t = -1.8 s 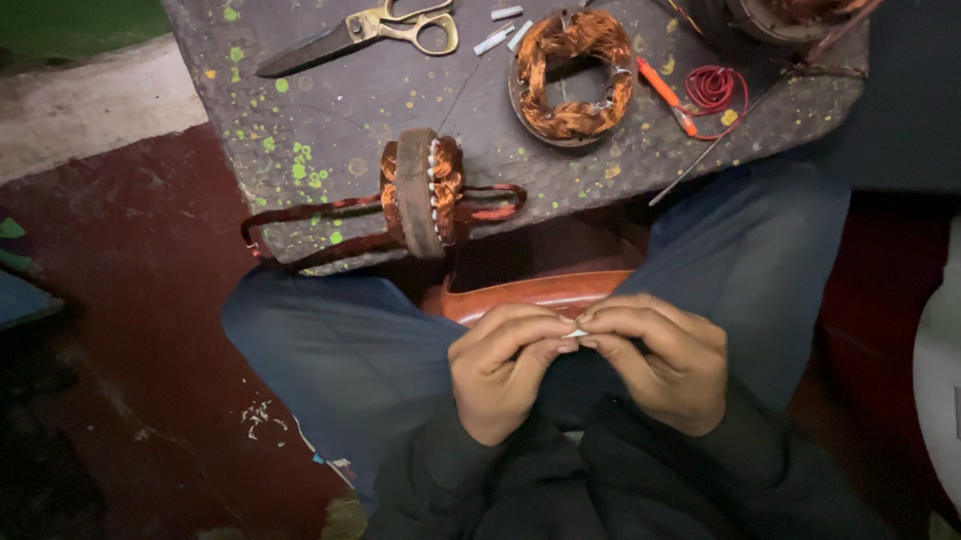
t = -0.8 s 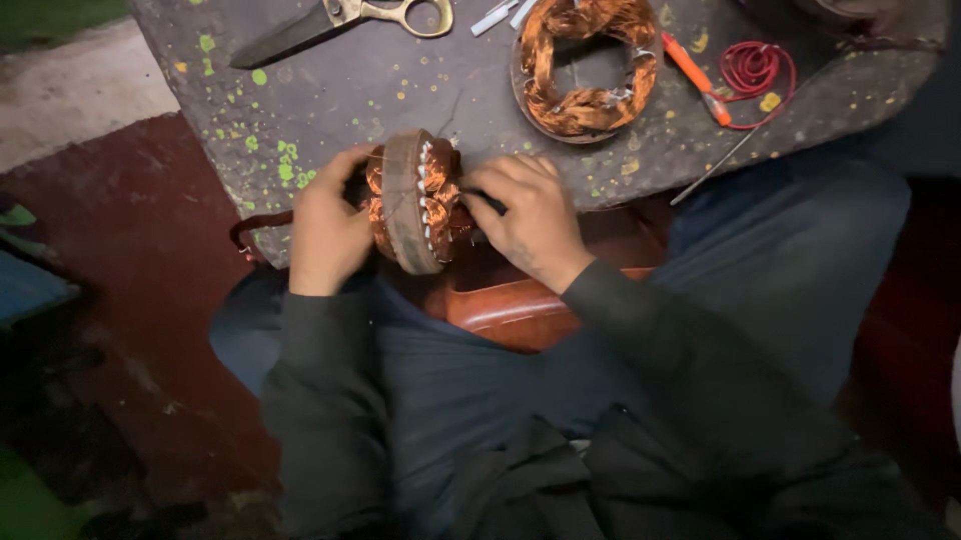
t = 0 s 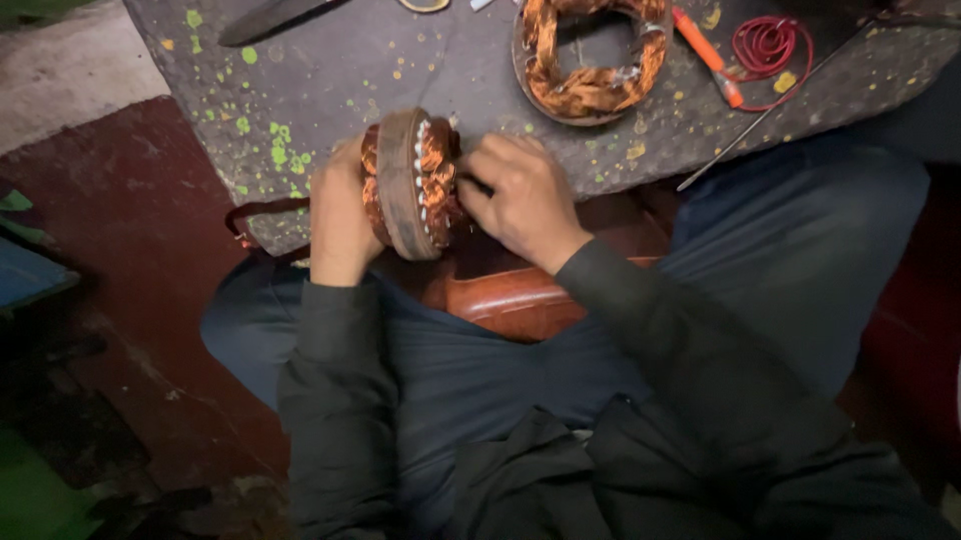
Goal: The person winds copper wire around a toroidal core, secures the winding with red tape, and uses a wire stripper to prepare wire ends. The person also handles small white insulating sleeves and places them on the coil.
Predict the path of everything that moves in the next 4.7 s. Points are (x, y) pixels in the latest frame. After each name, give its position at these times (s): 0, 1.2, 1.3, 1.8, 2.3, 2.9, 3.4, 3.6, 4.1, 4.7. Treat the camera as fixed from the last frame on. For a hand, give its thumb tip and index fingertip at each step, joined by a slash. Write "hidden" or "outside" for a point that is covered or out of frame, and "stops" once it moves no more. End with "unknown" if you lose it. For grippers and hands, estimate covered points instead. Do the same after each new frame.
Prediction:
copper-wound stator with trailing wire loop: (408, 185) (403, 188) (404, 183) (401, 180) (410, 187) (415, 183) (422, 183) (430, 178) (378, 180) (313, 222)
small folded white insulating strip: hidden (458, 174) (457, 171) (457, 170) (462, 171) (468, 172) (515, 170) (518, 163) (352, 105) (178, 164)
left hand: (407, 169)/(395, 137) (400, 170)/(384, 130) (403, 169)/(390, 129) (397, 163)/(388, 136) (402, 164)/(390, 136) (411, 161)/(398, 105) (402, 161)/(380, 138) (403, 166)/(378, 143) (378, 198)/(335, 147) (384, 302)/(342, 232)
right hand: (464, 185)/(473, 173) (468, 184)/(466, 167) (470, 182)/(468, 164) (467, 181)/(470, 166) (467, 189)/(471, 174) (474, 180)/(482, 164) (524, 175)/(529, 162) (523, 167)/(529, 154) (361, 115)/(372, 95) (191, 163)/(195, 138)

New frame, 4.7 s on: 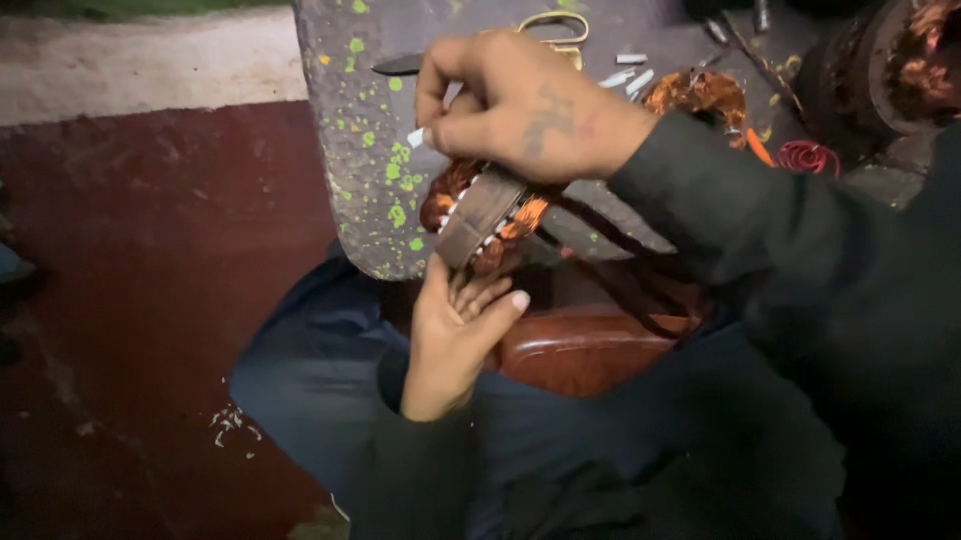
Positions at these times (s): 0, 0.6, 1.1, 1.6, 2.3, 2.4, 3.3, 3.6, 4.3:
copper-wound stator with trailing wire loop: (480, 214) (480, 257) (497, 232) (492, 217) (496, 217) (496, 219) (495, 222) (497, 224) (504, 227)
small folded white insulating strip: (419, 137) (431, 202) (513, 132) (554, 262) (535, 245) (536, 245) hidden hidden hidden
left hand: (516, 299)/(478, 234) (533, 305)/(474, 267) (527, 279)/(446, 233) (522, 264)/(455, 229) (525, 261)/(458, 225) (529, 269)/(461, 227) (523, 290)/(470, 215) (520, 288)/(481, 221) (525, 286)/(478, 227)
right hand: (438, 137)/(436, 119) (444, 208)/(437, 196) (531, 141)/(529, 129) (563, 274)/(572, 263) (541, 256)/(548, 244) (541, 257)/(550, 243) (544, 247)/(548, 235) (541, 246)/(543, 236) (536, 251)/(542, 244)

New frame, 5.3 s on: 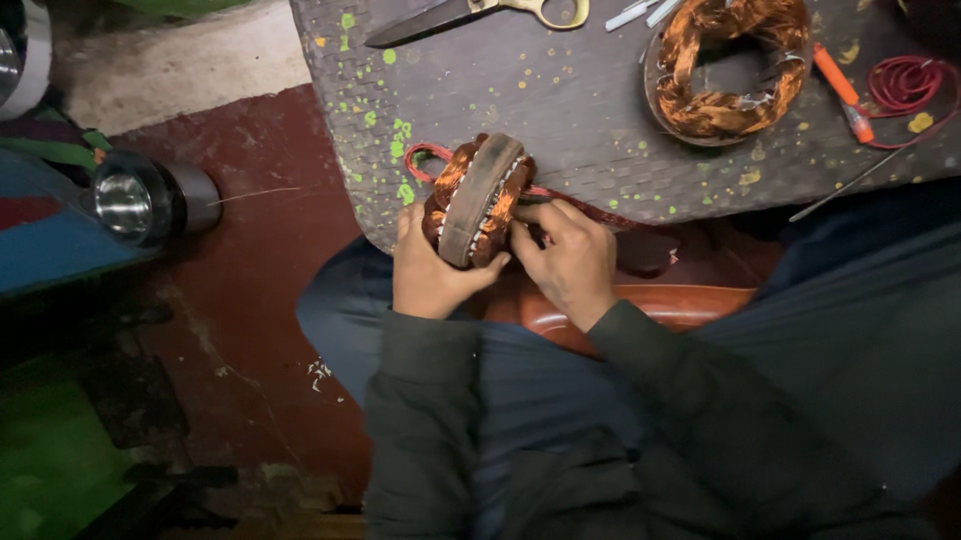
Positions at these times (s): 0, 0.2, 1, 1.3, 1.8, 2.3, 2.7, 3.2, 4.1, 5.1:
copper-wound stator with trailing wire loop: (478, 199) (478, 201) (481, 204) (480, 199) (484, 199) (474, 198) (468, 194) (457, 192) (459, 193) (483, 194)
left hand: (504, 260)/(459, 199) (503, 259)/(453, 199) (503, 261)/(441, 204) (504, 258)/(443, 200) (505, 256)/(444, 194) (500, 258)/(442, 190) (496, 252)/(441, 190) (486, 252)/(436, 190) (487, 250)/(438, 192) (467, 230)/(423, 149)
right hand: (516, 222)/(520, 211) (514, 221)/(520, 213) (512, 226)/(528, 223) (513, 219)/(529, 213) (514, 221)/(527, 213) (520, 228)/(523, 218) (512, 221)/(500, 203) (535, 247)/(503, 220) (555, 259)/(500, 215) (557, 268)/(547, 228)

